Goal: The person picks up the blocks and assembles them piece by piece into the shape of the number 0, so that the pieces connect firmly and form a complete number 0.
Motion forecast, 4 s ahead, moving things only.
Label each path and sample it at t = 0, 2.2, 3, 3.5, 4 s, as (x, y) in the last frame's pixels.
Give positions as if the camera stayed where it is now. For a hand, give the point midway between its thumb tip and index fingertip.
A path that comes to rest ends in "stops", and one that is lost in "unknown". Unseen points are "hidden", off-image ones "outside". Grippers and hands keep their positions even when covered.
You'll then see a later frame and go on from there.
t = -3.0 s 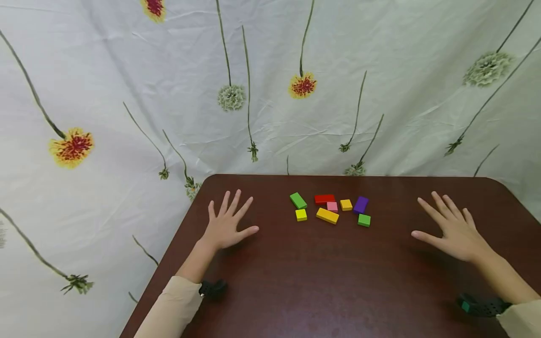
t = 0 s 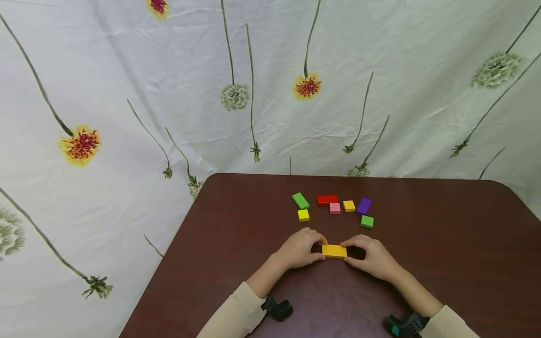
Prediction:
small green square block: (367, 222) (367, 222) (359, 233) (355, 241) (353, 243)
right hand: (331, 252) (356, 223) (348, 235) (344, 242) (342, 245)

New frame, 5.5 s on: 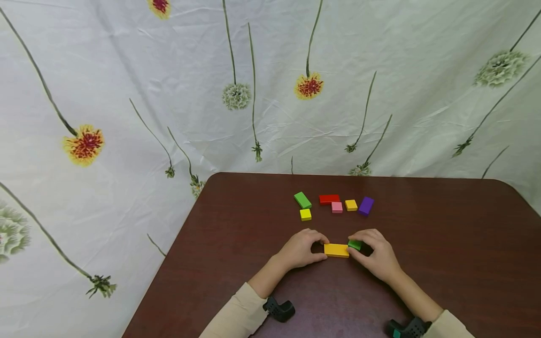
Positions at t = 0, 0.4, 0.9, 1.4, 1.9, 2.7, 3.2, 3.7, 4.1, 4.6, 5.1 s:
small bright yellow square block: (306, 214) (306, 214) (306, 214) (305, 214) (305, 214) (312, 229) (315, 239) (316, 240) (317, 243) stops
left hand: (316, 250) (316, 250) (308, 235) (296, 214) (295, 214) (302, 230) (304, 240) (306, 242) (314, 244) stops
right hand: (337, 245) (334, 247) (333, 247) (333, 248) (333, 247) (333, 248) (333, 247) (333, 248) (334, 247) (334, 245) (356, 211)

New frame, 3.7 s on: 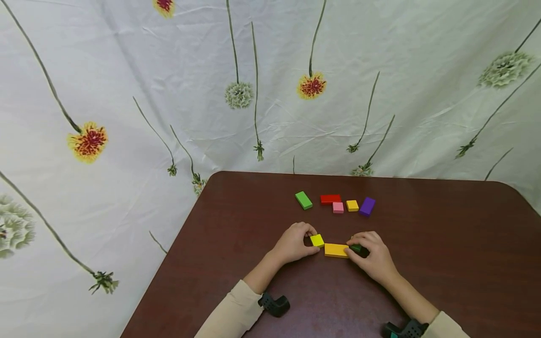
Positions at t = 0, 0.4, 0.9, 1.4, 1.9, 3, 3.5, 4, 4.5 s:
long purple block: (368, 207) (368, 207) (368, 207) (368, 207) (367, 207) (362, 217) (356, 223) stops
left hand: (307, 242) (315, 245) stops
right hand: (335, 249) (335, 248) (336, 246) (357, 211) (357, 205) (351, 217) (345, 224) stops

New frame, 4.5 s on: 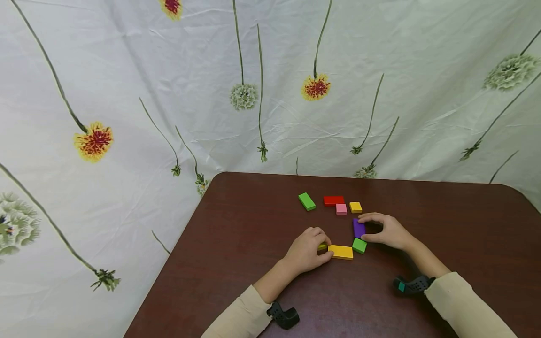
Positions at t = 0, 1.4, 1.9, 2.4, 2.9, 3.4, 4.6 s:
long green block: (307, 201) (307, 201) (307, 201) (307, 201) (313, 210) (319, 222) (319, 226)
left hand: (319, 249) (317, 240) (298, 200) (297, 201) (302, 209) (308, 220) (308, 223)
right hand: (348, 229) (344, 239) stops

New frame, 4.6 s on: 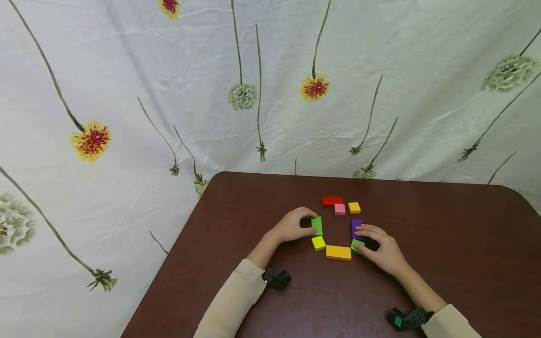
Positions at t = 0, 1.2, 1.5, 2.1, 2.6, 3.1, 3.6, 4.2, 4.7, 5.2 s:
left hand: (306, 223) (309, 234) (309, 235) (309, 235) (309, 235) (309, 235) (309, 235) (309, 235) (309, 235) (323, 221)
right hand: (343, 240) (347, 226) (347, 207) (343, 207) (342, 210) (342, 212) (344, 212) (344, 218) stops

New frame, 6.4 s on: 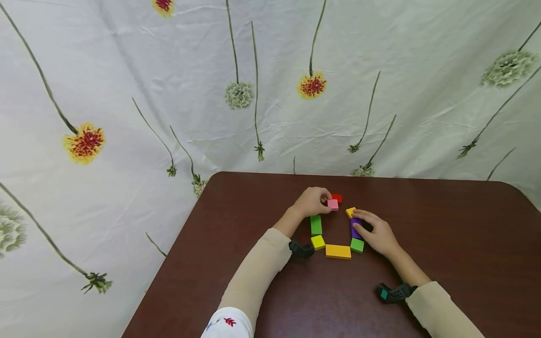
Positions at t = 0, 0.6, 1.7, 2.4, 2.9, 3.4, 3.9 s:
small pink square block: (333, 205) (316, 208) stops
left hand: (320, 205) (303, 207) (304, 207) (306, 214) stops
right hand: (341, 219) (341, 219) (341, 219) (341, 219) (340, 207) (321, 197) unknown

